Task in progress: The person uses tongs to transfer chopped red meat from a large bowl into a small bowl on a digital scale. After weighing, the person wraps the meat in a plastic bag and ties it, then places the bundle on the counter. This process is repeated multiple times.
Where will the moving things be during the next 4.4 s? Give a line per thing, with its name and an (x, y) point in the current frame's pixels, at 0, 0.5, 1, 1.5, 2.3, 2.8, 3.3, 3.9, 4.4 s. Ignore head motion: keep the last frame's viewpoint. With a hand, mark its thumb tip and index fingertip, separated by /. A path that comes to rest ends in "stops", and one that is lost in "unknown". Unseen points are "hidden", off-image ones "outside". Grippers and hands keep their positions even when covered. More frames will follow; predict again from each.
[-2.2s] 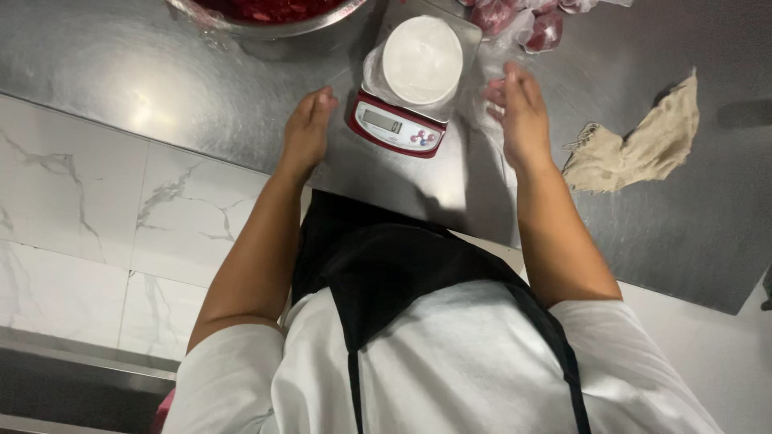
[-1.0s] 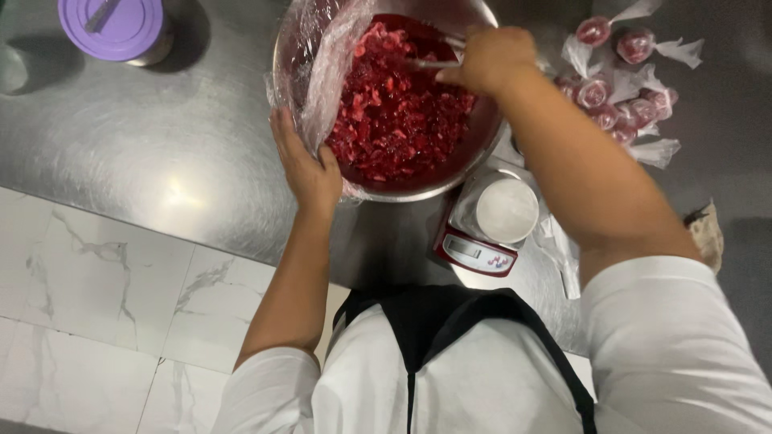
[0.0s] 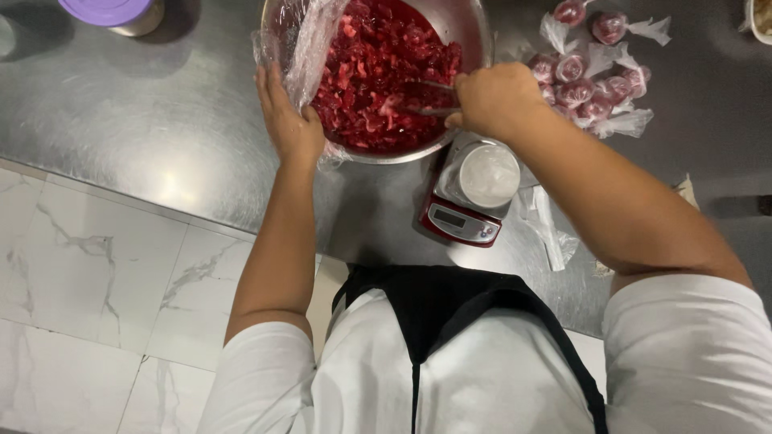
metal tongs with red handles: (437, 99) (414, 102) (443, 92) (531, 178) (492, 117) (451, 97) (523, 113) (566, 171) (549, 154)
left hand: (302, 110)/(269, 60) (300, 110)/(265, 63) (295, 107)/(265, 55) (294, 104)/(265, 60) (288, 108)/(263, 57) (291, 111)/(263, 61) (291, 106)/(260, 60) (281, 108)/(264, 55) (290, 102)/(268, 60)
right hand: (449, 129)/(475, 98) (424, 125)/(445, 108) (451, 113)/(466, 100) (537, 198)/(558, 190) (490, 144)/(510, 113) (470, 112)/(477, 104) (526, 133)/(540, 124) (558, 188)/(578, 164) (545, 176)/(564, 149)

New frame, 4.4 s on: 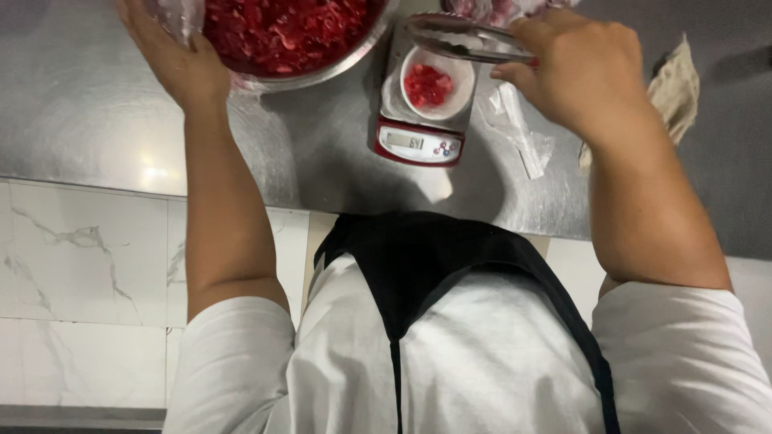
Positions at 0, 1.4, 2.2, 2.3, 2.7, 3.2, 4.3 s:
metal tongs with red handles: (497, 45) (531, 57) (374, 6) (385, 4) outside (526, 49) outside
left hand: (191, 43)/outside (175, 47)/outside (180, 53)/outside (178, 53)/outside (182, 55)/outside (178, 49)/outside (182, 56)/outside
right hand: (497, 75)/(516, 33) (529, 83)/(560, 47) (398, 39)/(410, 2) unknown

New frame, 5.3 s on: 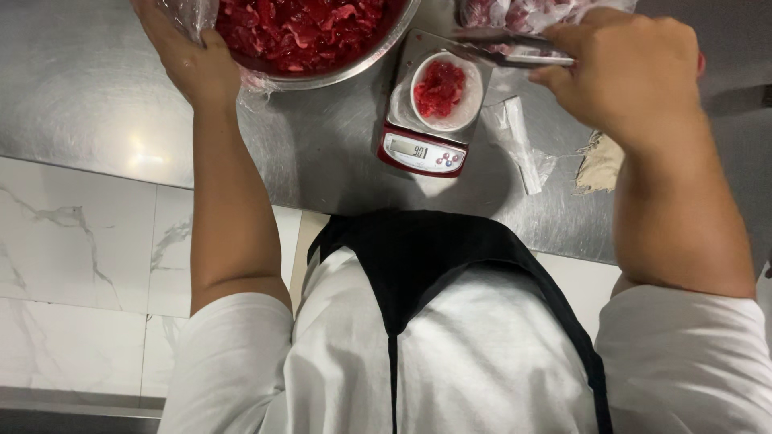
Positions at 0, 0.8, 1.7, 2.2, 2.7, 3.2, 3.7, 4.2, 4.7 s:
metal tongs with red handles: (543, 51) (393, 4) (542, 71) (404, 19) (366, 13) (467, 17) (563, 61) (532, 48) (518, 112)
right hand: (533, 78)/(550, 33) (426, 11)/(428, 4) (534, 99)/(560, 57) (422, 41)/(425, 0) (393, 21)/(390, 4) (477, 40)/(473, 14) (550, 92)/(568, 43) (521, 82)/(530, 32) (522, 129)/(535, 114)

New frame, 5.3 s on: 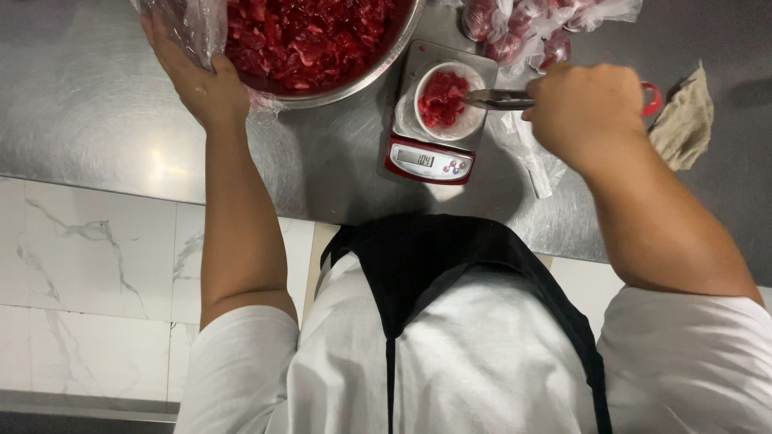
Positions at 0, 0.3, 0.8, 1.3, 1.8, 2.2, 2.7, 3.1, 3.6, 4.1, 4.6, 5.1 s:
metal tongs with red handles: (523, 100) (566, 81) (402, 17) (373, 19) (353, 26) (395, 17) stops
clear plastic bag for meat portion: (445, 101) (445, 101) (445, 101) (445, 101) (445, 101) (446, 102) (448, 102) (453, 102) (539, 33) (521, 105) (470, 80) (468, 86)
left hand: (211, 66)/(154, 14) (211, 67)/(158, 16) (209, 66)/(153, 11) (213, 64)/(158, 17) (237, 55)/(187, 18) (398, 112)/(394, 98) (419, 100)/(416, 100) (426, 126)/(406, 92) (473, 87)/outside (508, 148)/(520, 141) (463, 108)/(460, 123) (462, 133)/(444, 73)
right hand: (530, 111)/(542, 103) (558, 101)/(580, 72) (419, 32)/(448, 27) (403, 28)/(421, 16) (416, 37)/outside (490, 127)/(489, 106) (478, 115)/(487, 87) (463, 162)/(524, 70) (505, 20)/(499, 9) outside (472, 77)/(443, 86) (437, 126)/(421, 118)

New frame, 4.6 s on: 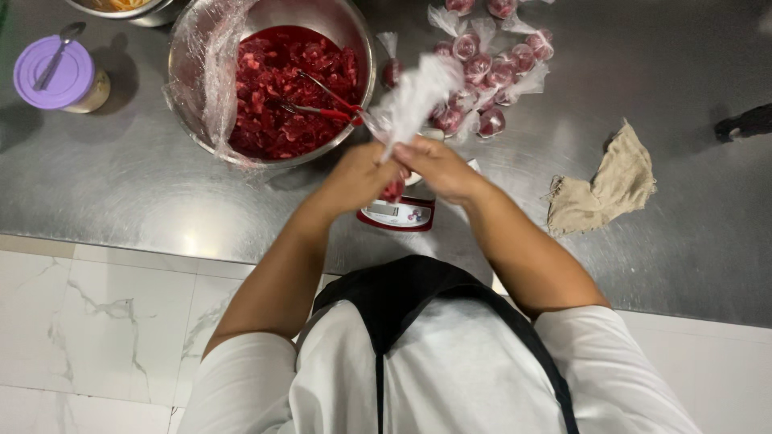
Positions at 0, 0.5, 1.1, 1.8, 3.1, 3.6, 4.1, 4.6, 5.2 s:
clear plastic bag for meat portion: (401, 139) (395, 141) (369, 182) (404, 189) (389, 155) (391, 162) (389, 178) (390, 211) (420, 204)
left hand: (398, 159)/(402, 172) (391, 174)/(382, 136) (247, 78)/(297, 63) (399, 193)/(405, 170) (365, 154)/(356, 166) (327, 107)/(326, 99) (401, 186)/(403, 164) (406, 208)/(397, 184) (427, 194)/(421, 176)
right hand: (405, 137)/(388, 146) (379, 174)/(369, 171) (377, 184)/(381, 211) (408, 193)/(420, 212) (405, 161)/(411, 153) (416, 170)/(416, 166) (420, 182)/(414, 175) (415, 192)/(414, 183) (429, 169)/(434, 165)

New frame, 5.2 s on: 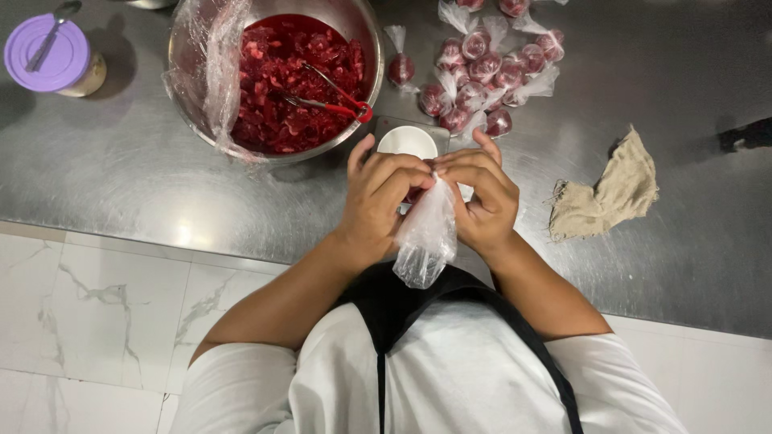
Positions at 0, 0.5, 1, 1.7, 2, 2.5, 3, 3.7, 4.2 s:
clear plastic bag for meat portion: (427, 215) (446, 214) (423, 222) (420, 211) (411, 194) (409, 189) (396, 183) (414, 169) (420, 155)
left hand: (434, 204)/(429, 185) (426, 198)/(428, 179) (426, 189)/(426, 164) (409, 191)/(427, 166) (410, 167)/(422, 158) (398, 151)/(399, 141) (358, 131)/(394, 128) (403, 174)/(402, 161) (409, 168)/(400, 165)
right hand: (436, 177)/(442, 174) (436, 198)/(441, 185) (441, 193)/(443, 194) (435, 182)/(440, 179) (432, 185)/(435, 179) (424, 187)/(430, 182) (415, 194)/(421, 192) (409, 188)/(409, 180) (399, 192)/(406, 164)

